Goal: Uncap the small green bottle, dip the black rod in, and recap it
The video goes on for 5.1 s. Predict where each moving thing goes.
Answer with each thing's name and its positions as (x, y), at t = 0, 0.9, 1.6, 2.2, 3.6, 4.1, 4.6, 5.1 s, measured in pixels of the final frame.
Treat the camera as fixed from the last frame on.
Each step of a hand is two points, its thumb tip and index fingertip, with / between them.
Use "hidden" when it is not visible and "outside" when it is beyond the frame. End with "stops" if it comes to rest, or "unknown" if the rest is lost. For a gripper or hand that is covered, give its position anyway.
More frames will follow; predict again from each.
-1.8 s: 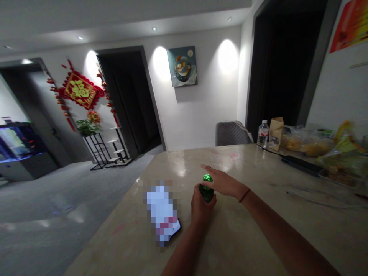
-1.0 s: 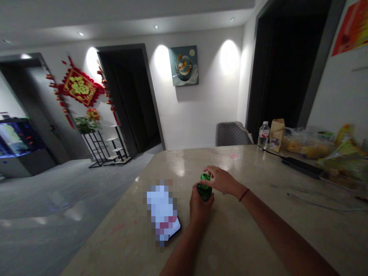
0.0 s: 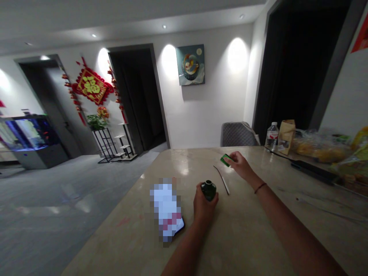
shiny green bottle cap: (226, 160) hidden (241, 179) stops
thin black rod: (223, 179) (223, 179) (224, 179) hidden (209, 167) stops
short white stick: (226, 185) (226, 185) hidden hidden (239, 211) (238, 211) (221, 170) (213, 175)
right hand: (225, 159)/(228, 159) (233, 178)/(236, 172) (231, 183)/(228, 184) unknown

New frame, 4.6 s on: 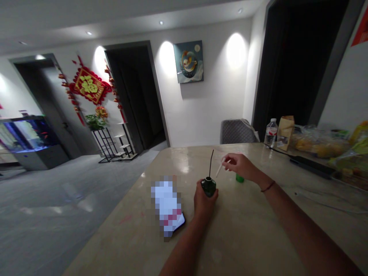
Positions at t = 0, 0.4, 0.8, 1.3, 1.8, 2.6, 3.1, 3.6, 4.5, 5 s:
small dark green bottle: (209, 187) (209, 187) (208, 187) (213, 187) (216, 190) (214, 182) (210, 166) (209, 162) (209, 162) (209, 174)
thin black rod: (210, 164) (211, 164) (209, 163) (210, 162) (212, 164) (208, 159) (205, 148) (205, 144) (205, 144) (204, 153)
short white stick: (220, 167) (212, 171) (209, 177) (213, 177) (216, 180) hidden hidden hidden hidden hidden
left hand: (217, 190)/(206, 180) (217, 190)/(205, 180) (216, 190)/(205, 180) (218, 197)/(210, 178) (205, 199)/(210, 192) (204, 196)/(208, 187) (208, 195)/(206, 185) (208, 194)/(208, 188) (211, 188)/(210, 199) (208, 185)/(202, 180)
right hand: (223, 165)/(223, 165) (213, 163)/(213, 164) (210, 172)/(212, 173) (216, 190)/(213, 178) (219, 205)/(216, 187) (214, 194)/(215, 183) (210, 176)/(212, 168) (213, 176)/(216, 164) (210, 151)/(211, 156) (207, 168)/(208, 165)

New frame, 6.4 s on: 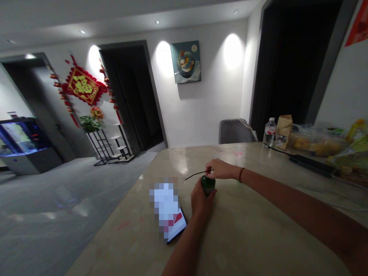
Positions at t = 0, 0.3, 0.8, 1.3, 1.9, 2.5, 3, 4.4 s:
small dark green bottle: (208, 185) (208, 184) (208, 185) (208, 185) (207, 185) (208, 186) (209, 185) (216, 174)
shiny green bottle cap: (241, 176) (241, 176) (241, 176) (241, 176) (230, 165) (207, 174) (209, 173) (215, 162)
thin black rod: (201, 172) (226, 140) (219, 167) (235, 192) (238, 197) stops
short white stick: (208, 173) (216, 161) (227, 185) (232, 189) stops
left hand: (214, 191)/(203, 177) (214, 190)/(202, 177) (214, 190)/(203, 177) (215, 191)/(203, 177) (214, 191)/(203, 178) (214, 191)/(204, 179) (215, 190)/(203, 178) (212, 193)/(209, 185)
right hand: (209, 176)/(207, 177) (221, 151)/(221, 151) (221, 174)/(221, 174) (226, 182)/(222, 176) (230, 168)/(230, 162) (207, 180)/(207, 169) (227, 167)/(219, 165) (223, 183)/(220, 169)

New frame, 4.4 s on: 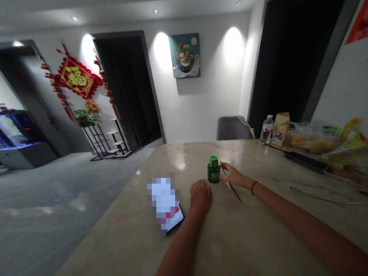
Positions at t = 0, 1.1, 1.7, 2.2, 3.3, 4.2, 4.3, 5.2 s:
small dark green bottle: (214, 174) (214, 174) (214, 174) (214, 174) (214, 174) (211, 174) (213, 177) (211, 183)
shiny green bottle cap: (214, 162) (214, 162) (214, 162) (214, 162) (214, 162) (210, 160) (212, 162) (217, 171)
thin black rod: (232, 187) (224, 175) stops
left hand: (209, 188)/(206, 180) (210, 187)/(209, 187) (201, 192)/(205, 196) (212, 186)/(208, 197) (196, 176)/(202, 194) (206, 186)/(196, 177) (207, 187)/(198, 177) (216, 187)/(206, 176)
right hand: (219, 178)/(218, 164) (222, 174)/(223, 175) (228, 183)/(227, 190) (223, 182)/(229, 192) (238, 168)/(243, 185) (207, 166)/(207, 155) (208, 169)/(207, 157) (204, 172)/(211, 171)

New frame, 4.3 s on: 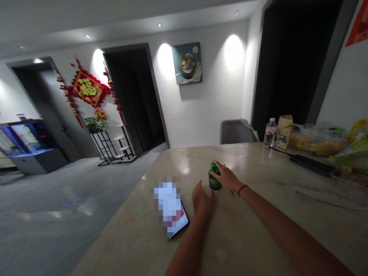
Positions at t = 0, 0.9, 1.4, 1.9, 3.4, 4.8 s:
small dark green bottle: (215, 181) (212, 187) stops
shiny green bottle cap: (214, 167) (215, 177) (218, 179) (217, 179) hidden hidden
short white stick: (225, 174) (225, 174) (225, 174) (225, 174) (225, 174) (218, 169)
left hand: (211, 191)/(202, 181) (220, 191)/(210, 180) stops
right hand: (212, 173)/(211, 161) (208, 176)/(215, 175) (215, 178)/(213, 167) (212, 187)/(207, 170) unknown

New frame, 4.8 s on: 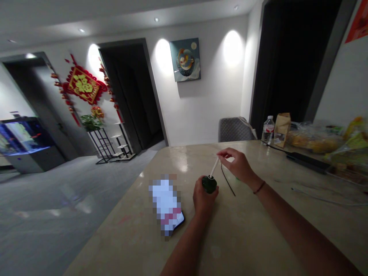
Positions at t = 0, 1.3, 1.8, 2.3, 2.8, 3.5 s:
thin black rod: (227, 180) (227, 183) (226, 152) (220, 153) (214, 163) (216, 162)
short white stick: (214, 166) (207, 176) stops
right hand: (220, 157)/(217, 156) (227, 186)/(227, 185) (225, 154)/(225, 156) (219, 156)/(218, 157) (210, 172)/(211, 172) (215, 194)/(208, 179)

